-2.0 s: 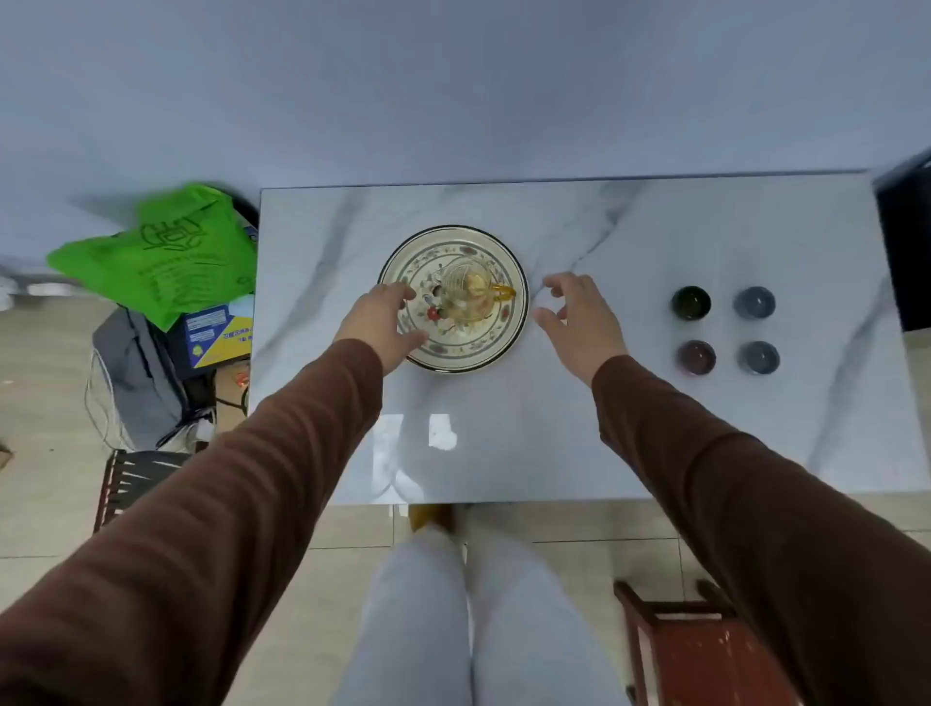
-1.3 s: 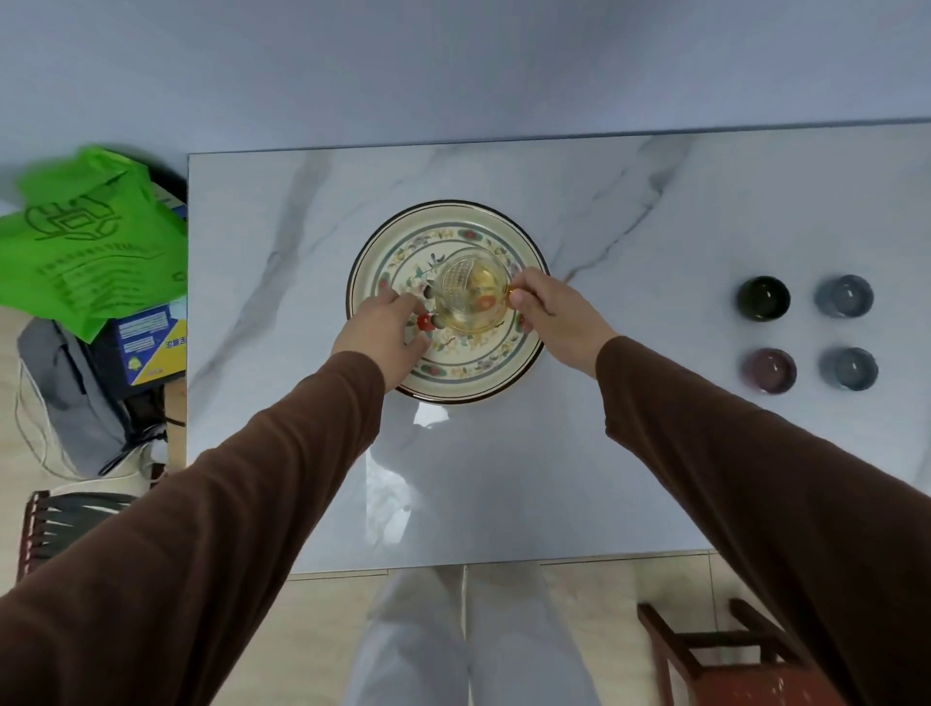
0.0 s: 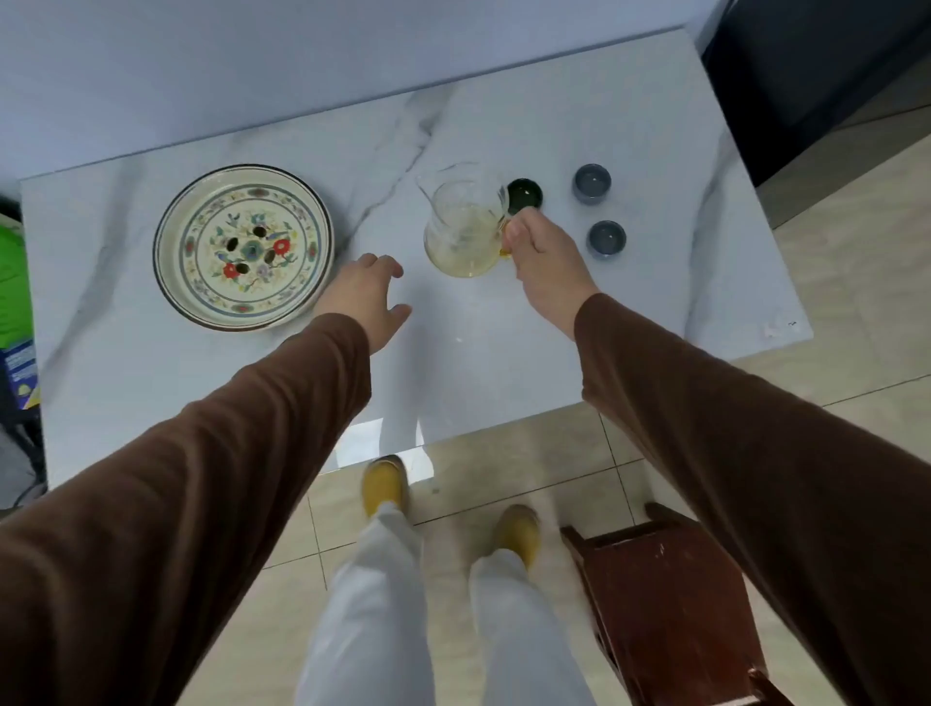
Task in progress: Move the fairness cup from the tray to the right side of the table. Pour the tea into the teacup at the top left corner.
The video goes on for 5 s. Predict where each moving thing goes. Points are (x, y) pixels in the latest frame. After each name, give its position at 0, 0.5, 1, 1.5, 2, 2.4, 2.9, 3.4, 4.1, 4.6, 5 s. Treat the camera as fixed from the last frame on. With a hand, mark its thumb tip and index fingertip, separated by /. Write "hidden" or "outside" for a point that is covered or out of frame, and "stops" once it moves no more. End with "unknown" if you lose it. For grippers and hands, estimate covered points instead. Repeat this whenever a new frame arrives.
glass fairness cup with yellow handle: (465, 224) (553, 161) (612, 100) (650, 82) (615, 75) (580, 95) (572, 134) (565, 159) stops
left hand: (406, 306)/(396, 274) (479, 251)/(468, 219) (527, 199)/(508, 173) (567, 199)/(544, 173) (541, 176)/(519, 145) (522, 179)/(504, 145) (502, 200)/(488, 175) (505, 219)/(489, 190) (526, 218)/(505, 183) stops
right hand: (515, 228)/(511, 252) (597, 172)/(591, 193) (654, 108)/(650, 130) (690, 83)/(687, 105) (652, 60)/(649, 83) (611, 62)/(611, 83) (591, 97)/(592, 114) (577, 123)/(579, 130) (561, 129)/(570, 138) (558, 130)/(569, 133) (556, 127)/(569, 129)

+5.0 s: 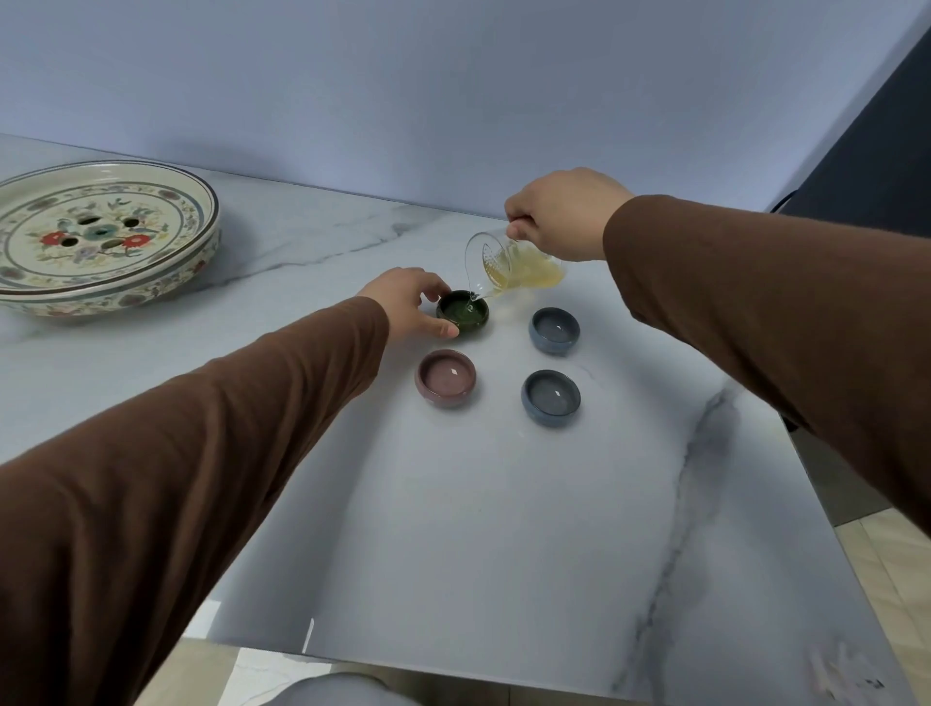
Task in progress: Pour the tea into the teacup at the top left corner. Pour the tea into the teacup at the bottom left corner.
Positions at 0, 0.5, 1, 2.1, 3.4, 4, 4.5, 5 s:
glass fairness cup with yellow handle: (512, 263) (513, 262) (514, 260) (537, 245) (503, 335) (499, 331) (495, 326) (489, 326)
left hand: (456, 329)/(450, 295) (456, 328)/(449, 294) (458, 328)/(451, 294) (457, 328)/(447, 286) (447, 400)/(434, 356) stops
right hand: (512, 222)/(529, 233) (512, 217)/(527, 228) (511, 215)/(530, 226) (570, 201)/(569, 230) (501, 291)/(525, 300) (498, 282)/(515, 282) (492, 275)/(512, 274) (485, 275)/(509, 273)

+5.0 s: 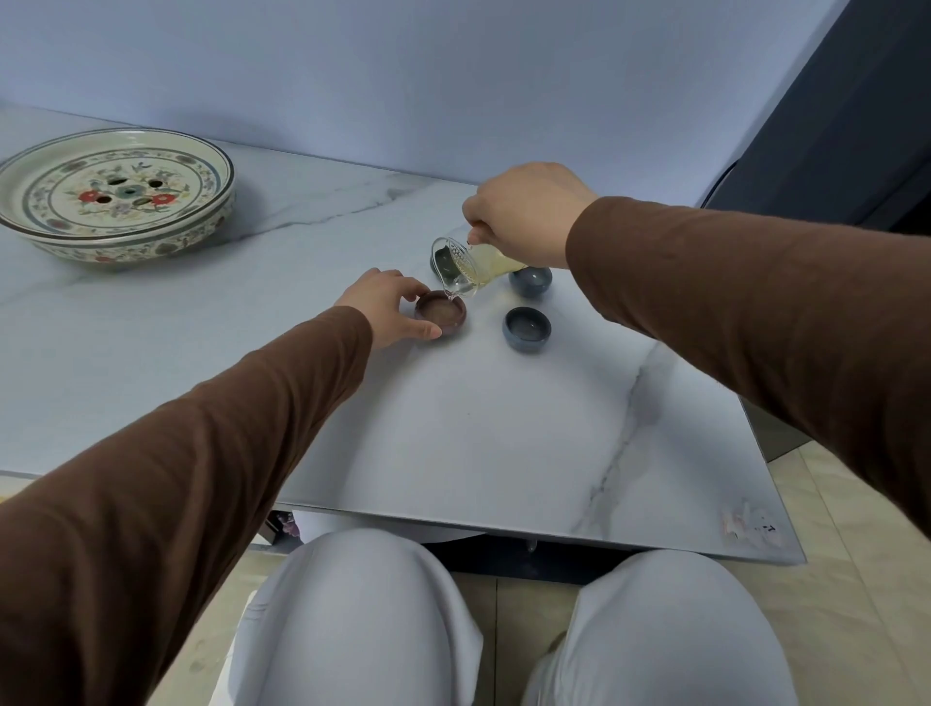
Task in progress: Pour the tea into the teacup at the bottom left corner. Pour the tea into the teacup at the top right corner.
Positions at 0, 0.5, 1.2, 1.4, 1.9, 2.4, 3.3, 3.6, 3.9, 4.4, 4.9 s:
glass fairness cup with yellow handle: (474, 262) (472, 263) (524, 247) (560, 238) (615, 240) (597, 236) (573, 232) (568, 230) stops
left hand: (440, 328)/(428, 295) (440, 328)/(428, 293) (441, 332)/(427, 282) (468, 319)/(455, 268) (544, 288)/(528, 245) (537, 297)/(526, 255) stops
right hand: (471, 217)/(490, 218) (469, 218)/(489, 218) (559, 209)/(556, 236) (597, 198)/(590, 228) (648, 203)/(639, 229) (618, 199)/(621, 214) (583, 195)/(587, 196) (577, 189)/(582, 191) (573, 188)/(580, 191) stops

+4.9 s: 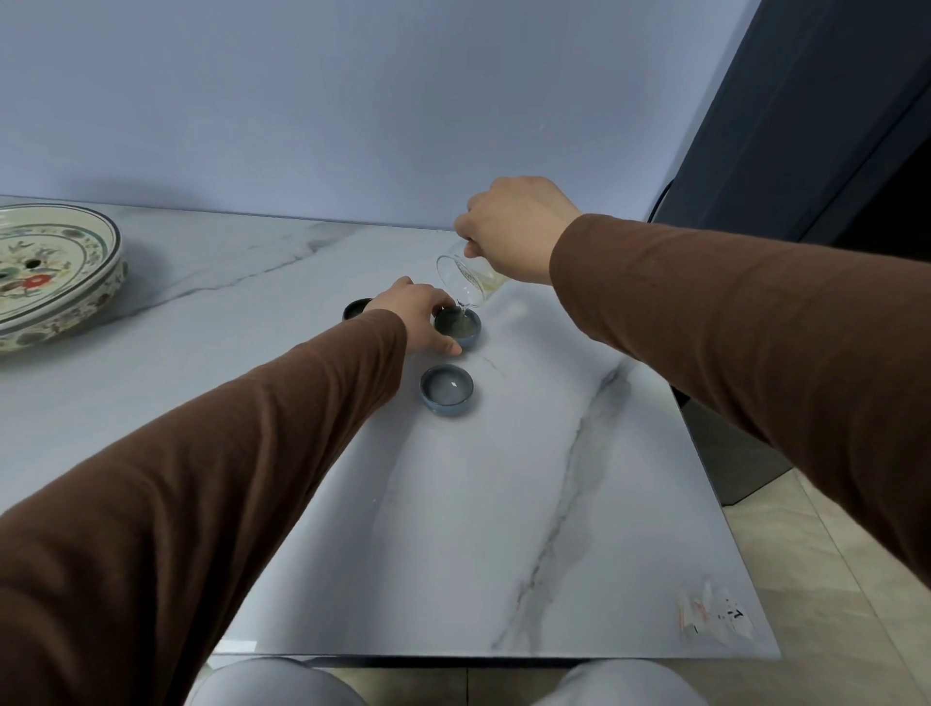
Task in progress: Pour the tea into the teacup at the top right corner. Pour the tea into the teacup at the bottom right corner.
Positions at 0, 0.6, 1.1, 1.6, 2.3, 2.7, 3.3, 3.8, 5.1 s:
glass fairness cup with yellow handle: (471, 274) (524, 298) (523, 322) (498, 342) (480, 340) (464, 342) (454, 343) (451, 341) (461, 348)
left hand: (462, 348)/(453, 306) (454, 340)/(443, 287) (455, 415)/(426, 352) (459, 408)/(428, 371) stops
right hand: (468, 229)/(481, 229) (552, 259)/(552, 283) (538, 270)/(547, 298) (497, 292)/(521, 309) (467, 296)/(493, 300) (454, 291)/(480, 294) (445, 292)/(469, 297) (440, 306)/(463, 297) (449, 312)/(479, 311)

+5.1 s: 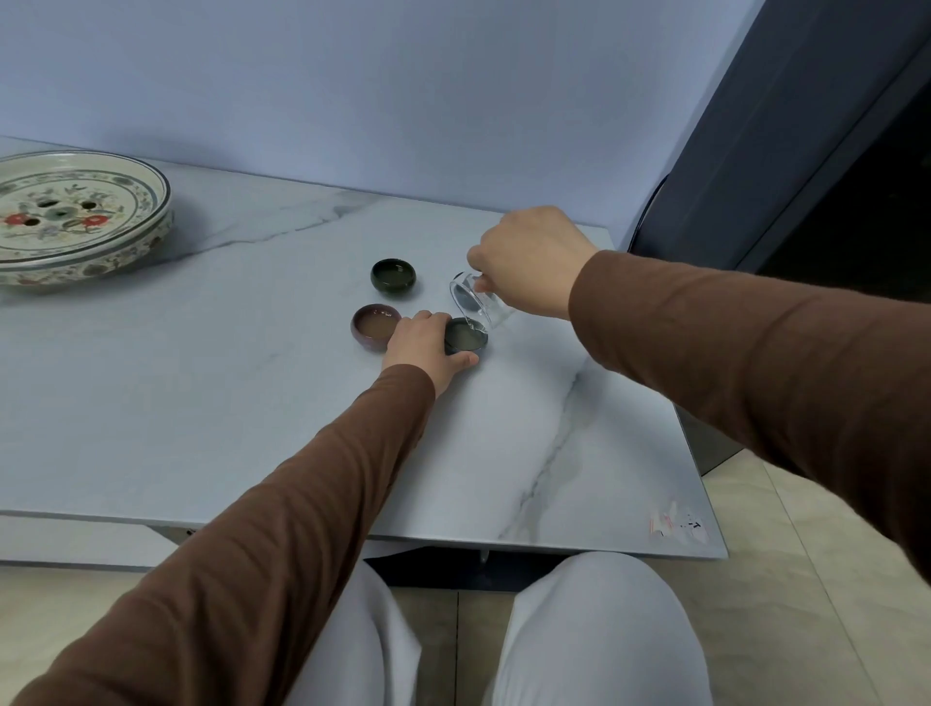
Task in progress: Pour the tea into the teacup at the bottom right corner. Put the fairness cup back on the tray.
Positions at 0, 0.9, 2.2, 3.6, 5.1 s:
glass fairness cup with yellow handle: (484, 297) (529, 294) outside outside (29, 151)
left hand: (475, 355)/(450, 329) (454, 334)/(434, 297) (312, 86)/(305, 78) outside outside
right hand: (477, 265)/(501, 267) (554, 254)/(559, 286) outside/(432, 20) outside (72, 153)/(46, 166)

